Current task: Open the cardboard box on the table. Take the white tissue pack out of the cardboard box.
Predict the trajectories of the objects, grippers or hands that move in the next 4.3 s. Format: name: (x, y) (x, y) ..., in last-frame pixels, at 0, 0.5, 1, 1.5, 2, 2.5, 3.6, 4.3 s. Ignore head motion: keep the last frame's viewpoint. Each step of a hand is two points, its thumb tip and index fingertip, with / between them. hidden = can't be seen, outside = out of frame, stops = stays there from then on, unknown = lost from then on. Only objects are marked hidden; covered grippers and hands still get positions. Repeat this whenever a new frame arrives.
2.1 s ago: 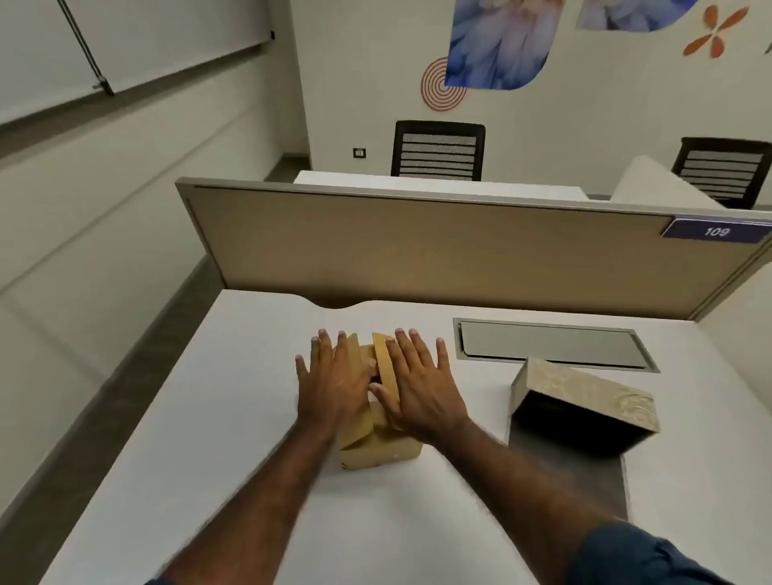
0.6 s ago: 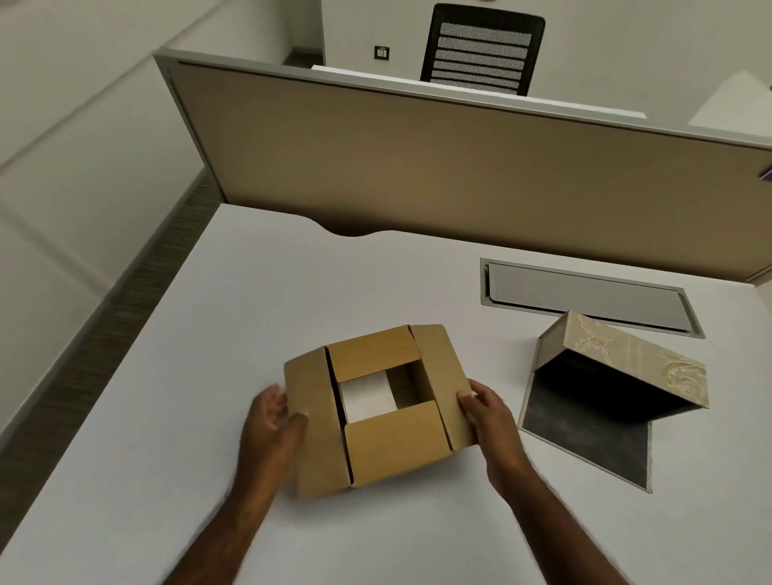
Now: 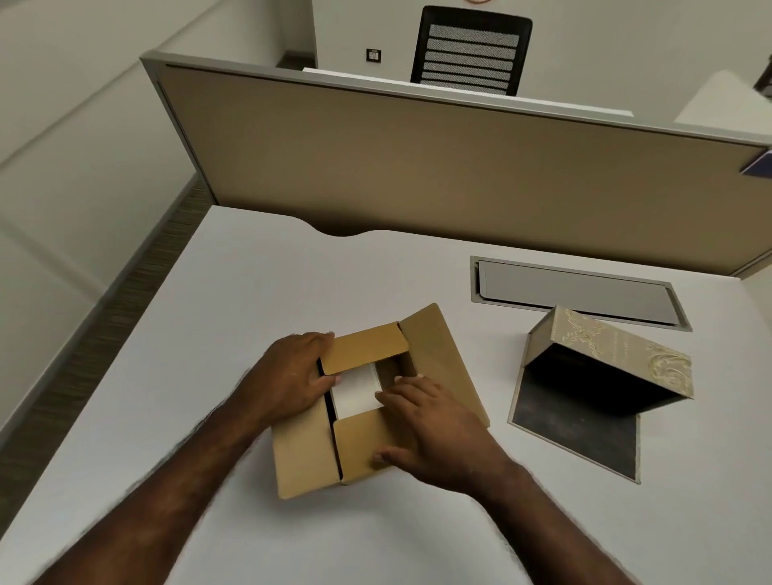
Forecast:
brown cardboard box: (374, 404) (374, 405) (374, 408) (378, 410) (379, 412) (377, 413) (377, 418) (356, 408)
white tissue pack: (357, 396) (357, 396) (357, 396) (358, 408) (358, 409) (355, 410) (362, 420) (496, 472)
left hand: (342, 374)/(332, 328) (320, 316)/(315, 304) (310, 331)/(301, 314) (311, 422)/(291, 388) (312, 422)/(296, 394) (310, 423)/(295, 396) (313, 427)/(270, 389) (330, 397)/(290, 362)
right hand: (374, 445)/(375, 382) (407, 515)/(406, 501) (406, 483)/(404, 450) (345, 396)/(377, 389) (340, 402)/(356, 399) (336, 397)/(362, 390) (345, 402)/(353, 398) (473, 427)/(456, 422)

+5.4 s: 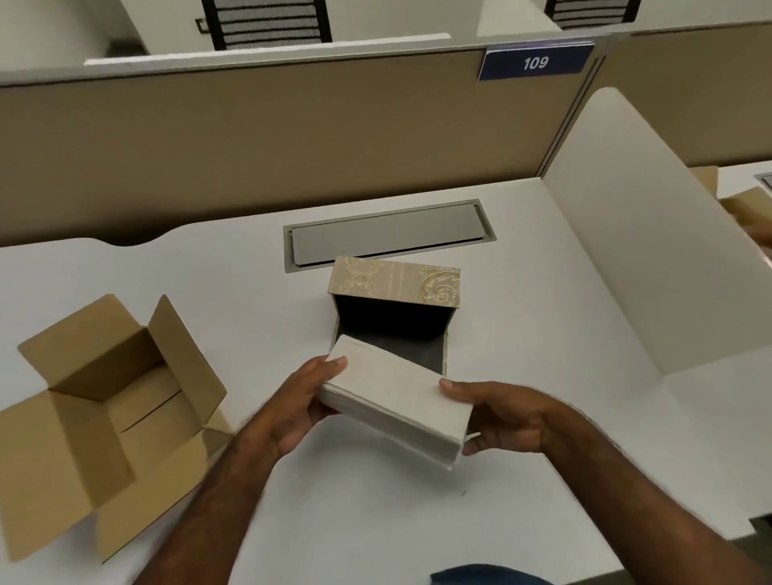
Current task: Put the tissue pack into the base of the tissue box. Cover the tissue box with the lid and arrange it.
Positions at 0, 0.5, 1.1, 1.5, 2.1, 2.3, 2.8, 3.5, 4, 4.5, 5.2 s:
white tissue pack: (393, 398) (388, 347) (388, 347) (388, 344) (386, 345) (386, 345) (386, 345) (381, 365) (383, 363) (380, 368) hidden
beige patterned tissue box with hinged lid: (394, 308) (394, 308) (394, 308) (394, 308) (394, 308) (394, 308) (388, 309) (384, 332) (384, 328) (383, 331) (382, 342)
left hand: (346, 364)/(353, 363) (342, 332)/(343, 330) (339, 330)/(341, 330) (341, 327)/(345, 332) (333, 312)/(339, 319) (331, 297)/(338, 289) (321, 316)/(327, 307) (332, 364)/(319, 346) (339, 372)/(320, 341) (340, 370)/(320, 345) (340, 376)/(318, 353)
right hand: (440, 394)/(427, 403) (439, 340)/(430, 347) (435, 337)/(430, 341) (446, 342)/(449, 337) (462, 307)/(479, 295) (440, 284)/(474, 256) (413, 351)/(440, 281) (421, 382)/(434, 330) (420, 372)/(436, 317) (426, 383)/(433, 331) (432, 384)/(435, 347)

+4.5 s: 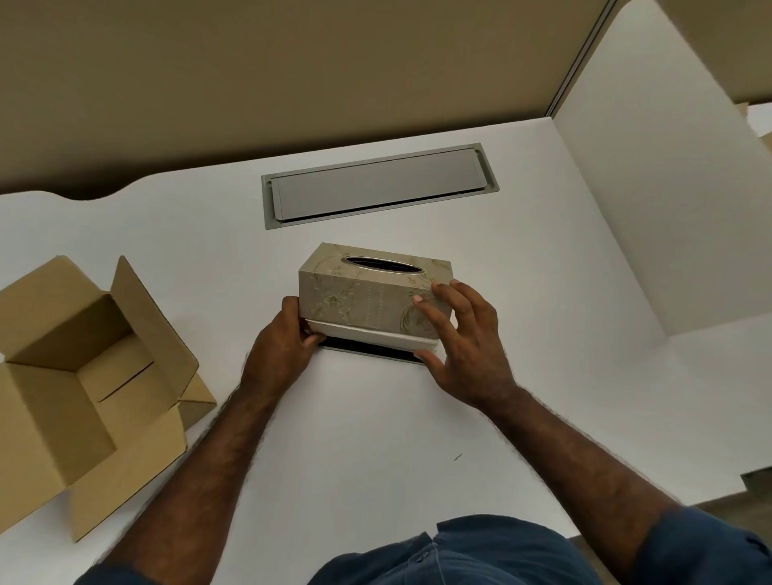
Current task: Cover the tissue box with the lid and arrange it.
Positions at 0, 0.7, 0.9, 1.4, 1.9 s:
left hand: (326, 336)/(305, 309) (327, 342)/(303, 318) (327, 346)/(304, 322) (324, 352)/(313, 335) (330, 326)/(322, 320)
right hand: (420, 349)/(427, 294) (426, 350)/(430, 311) (427, 351)/(428, 317) (439, 341)/(430, 319) (438, 303)/(427, 285)

